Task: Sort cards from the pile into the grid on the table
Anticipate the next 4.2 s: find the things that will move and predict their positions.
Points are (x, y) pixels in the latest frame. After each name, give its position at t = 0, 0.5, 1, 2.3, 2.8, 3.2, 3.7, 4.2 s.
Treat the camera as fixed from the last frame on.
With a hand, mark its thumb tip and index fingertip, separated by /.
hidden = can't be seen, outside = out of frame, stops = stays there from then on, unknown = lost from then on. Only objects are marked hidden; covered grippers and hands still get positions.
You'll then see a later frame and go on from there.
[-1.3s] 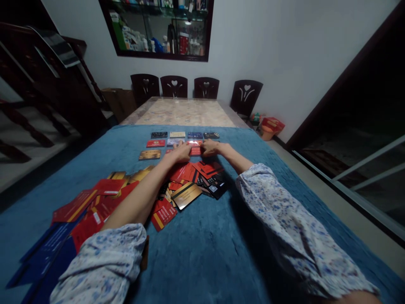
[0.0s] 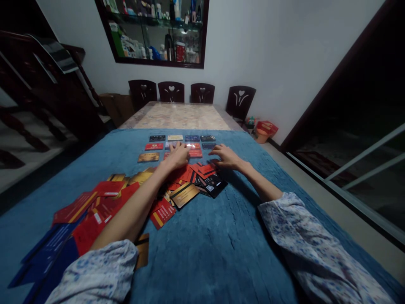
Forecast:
red cards with black stripe: (204, 171) (209, 169) (210, 168) (214, 167) (212, 163) stops
left hand: (186, 158)/(190, 154) (203, 171)/(204, 169) (205, 175)/(203, 177) (208, 168)/(207, 174) (199, 165)/(210, 157) (198, 168)/(208, 160) (199, 167)/(207, 157) (198, 167)/(205, 157)
right hand: (212, 161)/(208, 156) (216, 172)/(210, 168) (216, 172)/(211, 168) (219, 166)/(216, 168) (221, 166)/(216, 160) (219, 170)/(214, 160) (217, 170)/(213, 156) (216, 170)/(211, 155)

